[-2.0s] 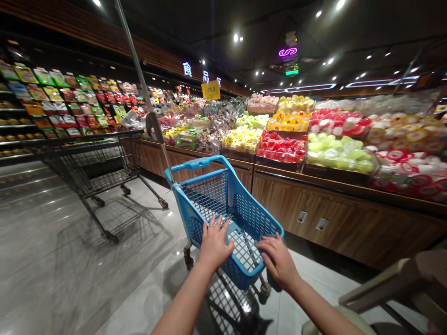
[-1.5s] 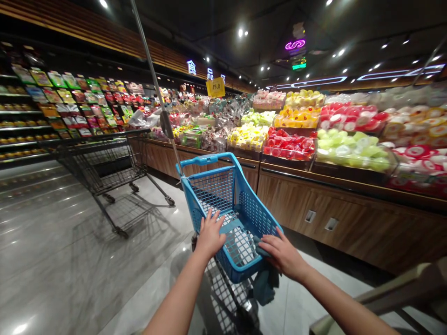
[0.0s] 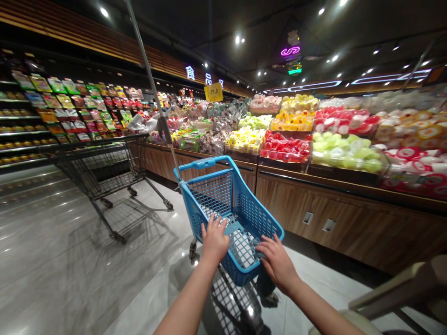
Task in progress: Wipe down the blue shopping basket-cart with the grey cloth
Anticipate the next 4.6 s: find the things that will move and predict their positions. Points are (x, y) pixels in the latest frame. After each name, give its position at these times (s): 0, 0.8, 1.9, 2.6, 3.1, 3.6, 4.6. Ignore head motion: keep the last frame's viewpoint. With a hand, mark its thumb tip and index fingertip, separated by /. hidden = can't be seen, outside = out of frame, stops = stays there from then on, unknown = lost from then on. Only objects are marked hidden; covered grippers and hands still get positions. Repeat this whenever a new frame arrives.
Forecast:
grey cloth: (265, 279) (278, 268) (281, 266) (268, 285) (276, 269) (277, 274) (272, 273)
left hand: (223, 237)/(227, 220) (227, 239)/(230, 222) (228, 239)/(232, 224) (227, 239)/(231, 223) (234, 230)/(232, 221) (236, 233)/(233, 222) (235, 230)/(234, 220)
right hand: (261, 259)/(254, 250) (274, 253)/(267, 243) (275, 250)/(269, 243) (265, 267)/(258, 258) (268, 251)/(262, 247) (272, 254)/(265, 248) (265, 253)/(259, 247)

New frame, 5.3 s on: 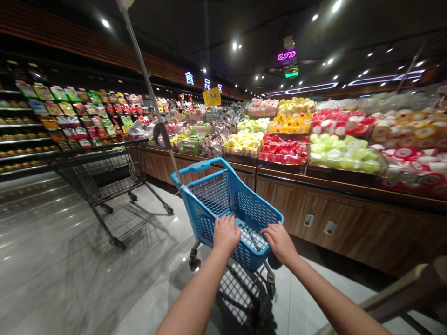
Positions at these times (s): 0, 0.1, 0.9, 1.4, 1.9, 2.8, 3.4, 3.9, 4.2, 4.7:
blue shopping basket-cart: (228, 212) (228, 213) (227, 223) (225, 219) (225, 220) (226, 221) (225, 215) (226, 215) (228, 215) (225, 218)
grey cloth: (273, 259) (269, 264) (280, 269) (280, 256) (267, 279) (273, 278) (281, 248) (272, 261) (257, 281) (274, 269)
left hand: (237, 227)/(235, 217) (236, 228)/(235, 219) (231, 240)/(232, 231) (233, 237)/(232, 226) (233, 236)/(232, 226) (229, 241)/(232, 230) (231, 234)/(234, 225) (231, 234)/(233, 223) (229, 236)/(232, 225) (229, 240)/(234, 230)
right hand: (264, 234)/(260, 235) (259, 241)/(256, 243) (270, 244)/(266, 244) (271, 231)/(268, 232) (257, 256)/(252, 257) (266, 256)/(260, 252) (272, 226)/(268, 226) (263, 238)/(259, 242) (252, 266)/(246, 259) (268, 252)/(263, 246)

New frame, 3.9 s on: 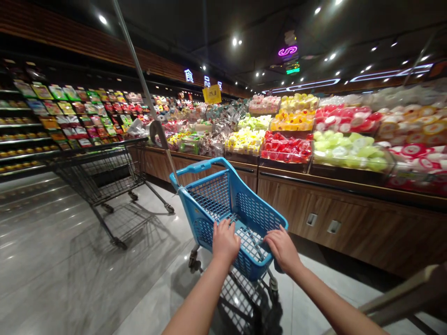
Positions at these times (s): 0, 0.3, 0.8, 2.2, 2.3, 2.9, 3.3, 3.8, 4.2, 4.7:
grey cloth: (277, 263) (261, 285) (279, 272) (266, 290) (271, 286) (288, 258) (274, 278) (274, 284) (283, 268) (283, 259)
left hand: (234, 234)/(235, 223) (232, 237)/(235, 225) (232, 242)/(237, 231) stops
right hand: (267, 240)/(263, 244) (256, 269)/(250, 261) (273, 254)/(267, 248) (261, 272)/(255, 260) (266, 267)/(260, 256) (279, 235)/(274, 232) (264, 255)/(258, 250) (267, 268)/(262, 258) (275, 249)/(270, 244) (277, 233)/(273, 234)

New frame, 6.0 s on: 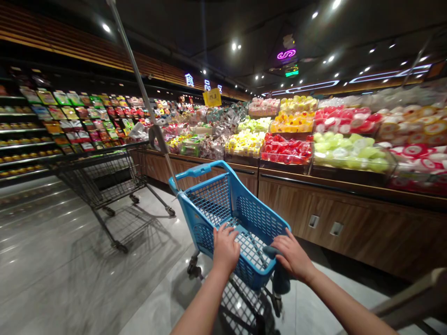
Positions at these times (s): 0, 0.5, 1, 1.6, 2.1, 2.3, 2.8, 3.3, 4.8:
blue shopping basket-cart: (229, 221) (227, 219) (231, 220) (234, 218) (238, 228) (245, 233) (257, 237) (259, 237) (258, 241)
grey cloth: (280, 272) (282, 260) (267, 290) (294, 260) (290, 283) (291, 308) (315, 309) (302, 210) (290, 229)
left hand: (234, 243)/(240, 234) (234, 242)/(240, 233) (235, 241)/(241, 231) (235, 241)/(242, 233) (235, 242)/(238, 232) (236, 242)/(232, 224) (243, 247)/(235, 222) (240, 245)/(237, 228) (236, 245)/(237, 232)
right hand: (274, 256)/(269, 249) (276, 234)/(271, 234) (258, 270)/(250, 260) (284, 240)/(279, 239) (285, 252)/(280, 250) (286, 280)/(280, 269) (298, 268)/(291, 262) (316, 189)/(311, 180) (291, 244)/(282, 243)

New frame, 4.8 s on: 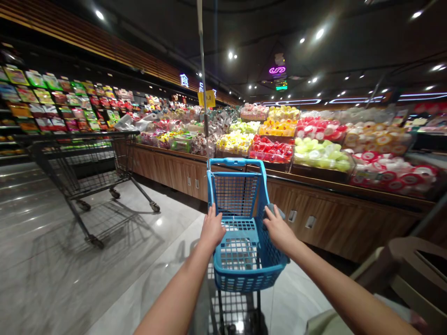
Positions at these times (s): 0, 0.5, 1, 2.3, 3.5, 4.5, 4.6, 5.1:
blue shopping basket-cart: (242, 224) (244, 229) (239, 239) (239, 237) (240, 238) (237, 240) (235, 235) (231, 229)
grey cloth: (270, 213) (268, 210) (268, 259) (269, 234) (265, 221) (262, 224) (262, 225) (253, 222)
left hand: (222, 227)/(223, 217) (223, 231)/(225, 217) (215, 233)/(217, 213) (209, 230)/(217, 214) (210, 224)/(212, 208) (207, 222)/(209, 207) (209, 225)/(208, 209) (227, 262)/(223, 238)
right hand: (269, 225)/(263, 226) (264, 216)/(262, 209) (262, 270)/(252, 256) (262, 240)/(257, 235) (266, 214)/(265, 214) (262, 219)/(262, 217) (259, 216)/(261, 217) (251, 212)/(251, 214)

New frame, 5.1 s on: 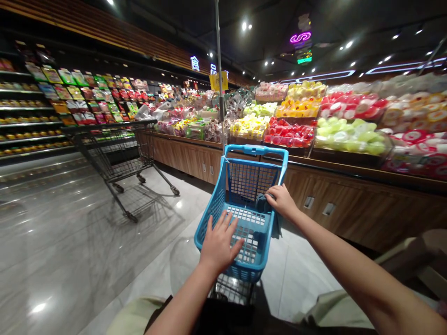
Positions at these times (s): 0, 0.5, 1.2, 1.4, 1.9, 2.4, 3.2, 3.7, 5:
blue shopping basket-cart: (246, 210) (244, 202) (254, 198) (262, 201) (277, 215) (274, 217) (271, 214) hidden (269, 212)
grey cloth: (267, 206) (243, 243) (259, 216) (262, 229) (311, 214) (282, 231) (295, 214) (308, 202) (289, 221)
left hand: (243, 238)/(238, 218) (230, 222)/(225, 205) (239, 210)/(231, 195) (236, 211)/(229, 193) (241, 218)/(235, 199) (236, 217)/(231, 201) (238, 215)/(231, 201) unknown
right hand: (266, 195)/(266, 198) (240, 245)/(240, 238) (259, 211)/(262, 209) (257, 221)/(261, 217) (307, 205)/(308, 201) (285, 227)/(278, 217) (297, 209)/(289, 204) (311, 199)/(303, 197) (290, 212)/(284, 209)

